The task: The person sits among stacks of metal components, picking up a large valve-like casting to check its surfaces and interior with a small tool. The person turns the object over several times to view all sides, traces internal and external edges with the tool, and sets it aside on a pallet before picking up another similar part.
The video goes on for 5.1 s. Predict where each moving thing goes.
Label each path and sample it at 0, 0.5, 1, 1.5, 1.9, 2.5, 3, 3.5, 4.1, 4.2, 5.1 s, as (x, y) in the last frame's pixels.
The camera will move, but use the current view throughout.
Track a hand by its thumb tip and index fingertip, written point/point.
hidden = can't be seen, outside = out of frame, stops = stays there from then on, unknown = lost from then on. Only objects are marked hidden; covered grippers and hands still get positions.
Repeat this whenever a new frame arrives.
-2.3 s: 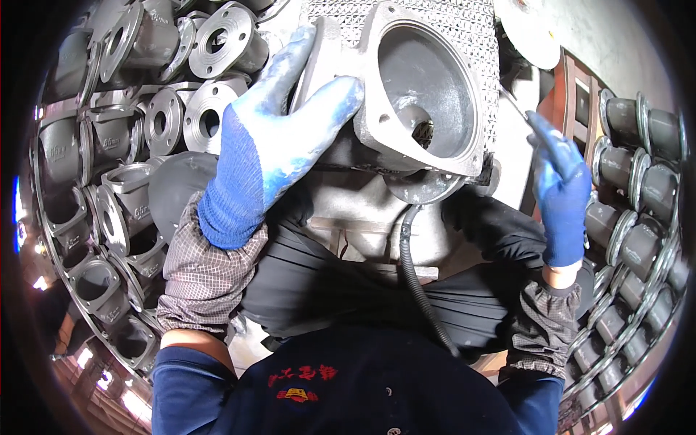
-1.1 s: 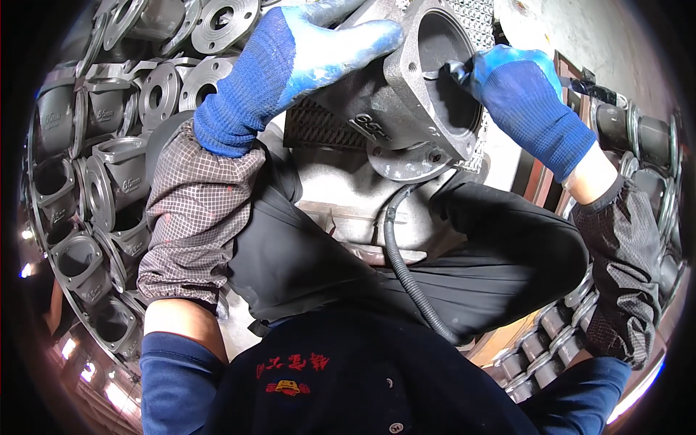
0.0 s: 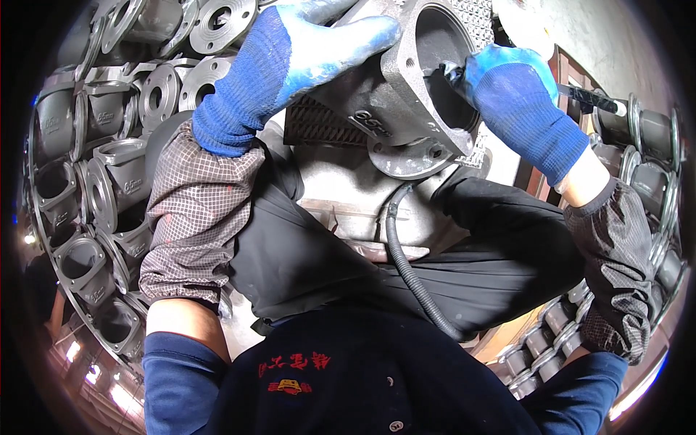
grey flanged valve casting: (394, 83) (388, 82) (396, 83) (404, 86) (400, 86) (397, 88) (379, 80) (390, 71) (405, 82) (415, 79) (411, 93)
thin metal scraper tool: (571, 94) (568, 85) (573, 94) (575, 97) (573, 98) (528, 58) (477, 25) outside (437, 13) (458, 32) (532, 199)
left hand: (375, 55)/outside (388, 36)/outside (379, 55)/(401, 20) (378, 59)/(401, 10) (393, 63)/(408, 8) (379, 64)/(353, 5) (325, 46)/(330, 9) (339, 4)/(344, 9) (375, 9)/(371, 1) (391, 23)/(381, 0) (363, 77)/(330, 12)
right hand: (472, 81)/(484, 78) (474, 82)/(478, 74) (480, 81)/(487, 76) (480, 87)/(486, 80) (480, 89)/(486, 81) (404, 97)/(397, 86) (483, 66)/(470, 26) (462, 13)/outside (444, 26)/(433, 14) (478, 38)/(465, 33) (550, 179)/(495, 156)

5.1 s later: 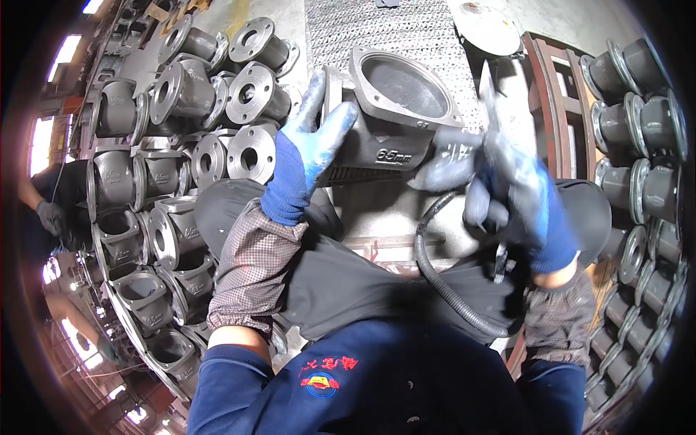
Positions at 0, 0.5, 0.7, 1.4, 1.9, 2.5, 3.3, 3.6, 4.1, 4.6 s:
grey flanged valve casting: (391, 120) (397, 137) (403, 142) (408, 146) (406, 132) (388, 118) (367, 113) (376, 107) (373, 122) (358, 100)
thin metal scraper tool: (495, 163) (476, 184) (438, 149) (452, 152) (467, 140) (518, 137) (443, 114) (449, 99) (467, 155) (441, 102)
left hand: (351, 117)/(321, 78) (377, 147)/(342, 103) (387, 158)/(348, 112) (392, 167)/(353, 119) (402, 140)/(359, 96) (341, 88)/(350, 62) (296, 99)/(322, 94) (301, 91)/(325, 90) (293, 80)/(315, 76) (272, 72)/(293, 59)
right hand: (498, 139)/(454, 142) (470, 211)/(481, 172) (456, 203)/(452, 156) (459, 200)/(459, 155) (449, 174)/(474, 130) (518, 95)/(507, 85) (437, 91)/(433, 83) (443, 79)/(436, 73) (445, 80)/(435, 80) (421, 57)/(414, 53)

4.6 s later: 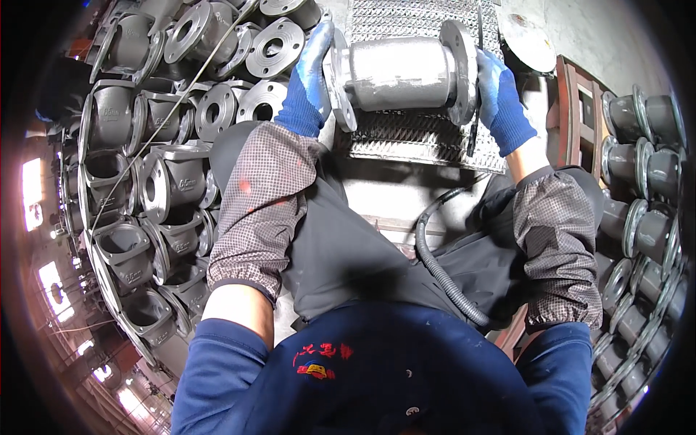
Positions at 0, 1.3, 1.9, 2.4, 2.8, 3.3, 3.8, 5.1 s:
grey flanged valve casting: (400, 76) (405, 122) (384, 98) (371, 99) (362, 99) (371, 98) (379, 98) (447, 109)
thin metal scraper tool: (477, 98) (477, 170) (453, 129) (444, 66) (447, 53) (452, 35) (456, 17) hidden
left hand: (321, 26)/(343, 19) (353, 80)/(366, 51) (329, 47)/(331, 34) (309, 60)/(321, 57) (296, 82)/(306, 75) (293, 55)/(322, 54) (318, 55)/(324, 47) (369, 55)/(382, 67)
right hand: (470, 51)/(461, 45) (476, 78)/(455, 79) (461, 51)/(441, 56) (439, 69)/(431, 60) (419, 71)/(415, 61) (429, 61)/(423, 61) (464, 34)/(448, 32) (517, 82)/(506, 84)

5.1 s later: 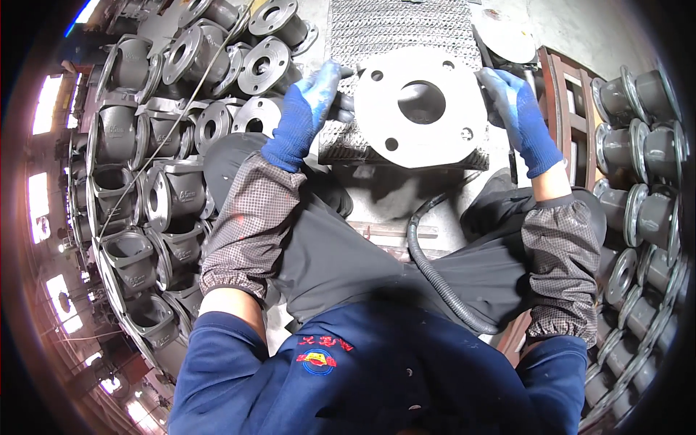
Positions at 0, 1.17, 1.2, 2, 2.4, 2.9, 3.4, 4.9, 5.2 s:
grey flanged valve casting: (415, 109) (369, 113) (373, 113) (403, 119) (385, 119) (380, 131) (399, 116) (408, 97) (420, 111)
thin metal scraper tool: hidden (433, 53) (439, 52) (465, 45) (434, 47) (487, 66) (514, 79) (521, 68) (553, 83)
left hand: (335, 66)/(352, 76) (324, 83)/(329, 73) (329, 78)/(337, 75) (353, 80)/(367, 73) (335, 72)/(363, 76) (404, 75)/(378, 26) (392, 87)/(378, 72) (373, 77)/(388, 59) (420, 81)/(415, 67)
right hand: (481, 72)/(474, 77) (423, 63)/(418, 55) (430, 64)/(425, 58) (447, 65)/(437, 57) (417, 62)/(411, 59) (382, 71)/(373, 49) (525, 99)/(517, 88) (531, 78)/(522, 67) (567, 103)/(560, 79)

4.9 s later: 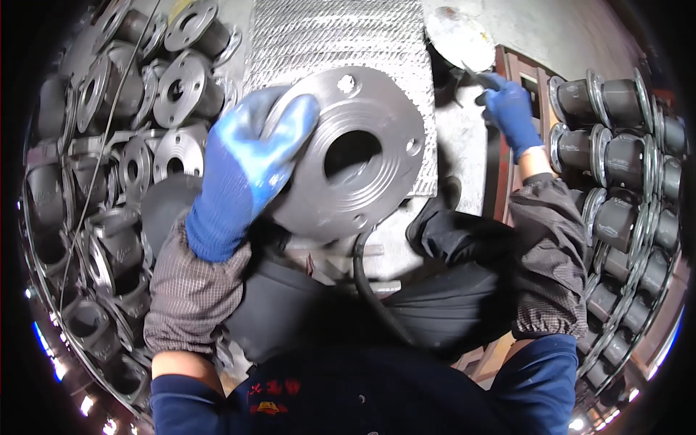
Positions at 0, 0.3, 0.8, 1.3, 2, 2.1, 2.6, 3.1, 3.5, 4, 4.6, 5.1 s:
grey flanged valve casting: (346, 152) (366, 162) (377, 169) (381, 143) (389, 166) (392, 167) (405, 178) (410, 175) (401, 170) (352, 168) (308, 150) (345, 124)
thin metal scraper tool: (478, 78) (527, 120) (488, 179) (482, 142) (588, 202) (590, 205) (604, 166) (601, 163) (505, 106) (415, 103) (419, 97) (421, 95)
left hand: (300, 125)/(318, 104) (361, 130)/(355, 105) (376, 140)/(354, 116) (370, 94)/(347, 82) (395, 133)/(379, 116) (389, 113)/(371, 96) (405, 133)/(382, 115) (413, 137)/(389, 118) (400, 132)/(378, 117) (366, 100)/(358, 71) (259, 169)/(257, 132) (345, 136)/(349, 109)
right hand: (490, 91)/(478, 76) (542, 149)/(535, 115) (516, 215)/(496, 177) (512, 178)/(487, 139) (487, 174)/(458, 154) (486, 175)/(456, 155) (484, 166)/(461, 152) (488, 165)/(468, 152) (535, 133)/(513, 101) (399, 127)/(388, 87) (341, 85)/(328, 56) (401, 107)/(394, 108)

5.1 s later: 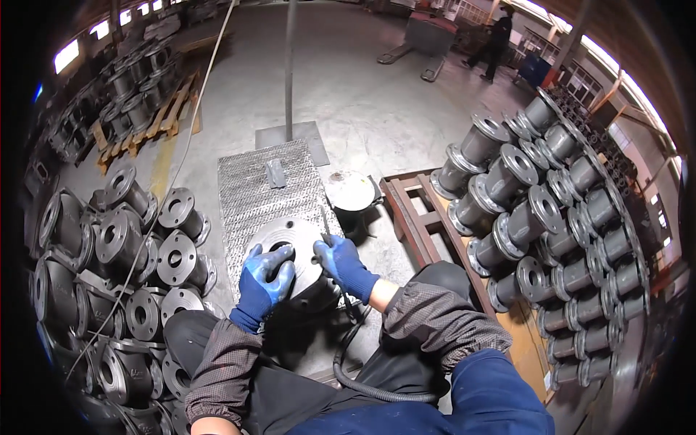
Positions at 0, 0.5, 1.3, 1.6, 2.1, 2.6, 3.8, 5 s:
grey flanged valve casting: (288, 259) (302, 264) (402, 221) (429, 180) (431, 181) (421, 181) (425, 176) (425, 176)
thin metal scraper tool: (327, 234) (341, 225) (455, 216) (460, 203) (441, 209) (442, 200) hidden hidden
left hand: (290, 266)/(289, 252) (261, 250)/(267, 256) (386, 199)/(381, 197) (423, 153)/(416, 149) (439, 151)/(427, 147) (409, 153)/(401, 154) (275, 287)/(265, 283) (145, 232)/(133, 232)
right hand: (318, 245)/(316, 248) (331, 233)/(332, 239) (444, 205)/(437, 211) (457, 184)/(453, 185) (446, 186)/(445, 189) (446, 169)/(444, 176) (443, 198)/(437, 188) (311, 228)/(308, 221)

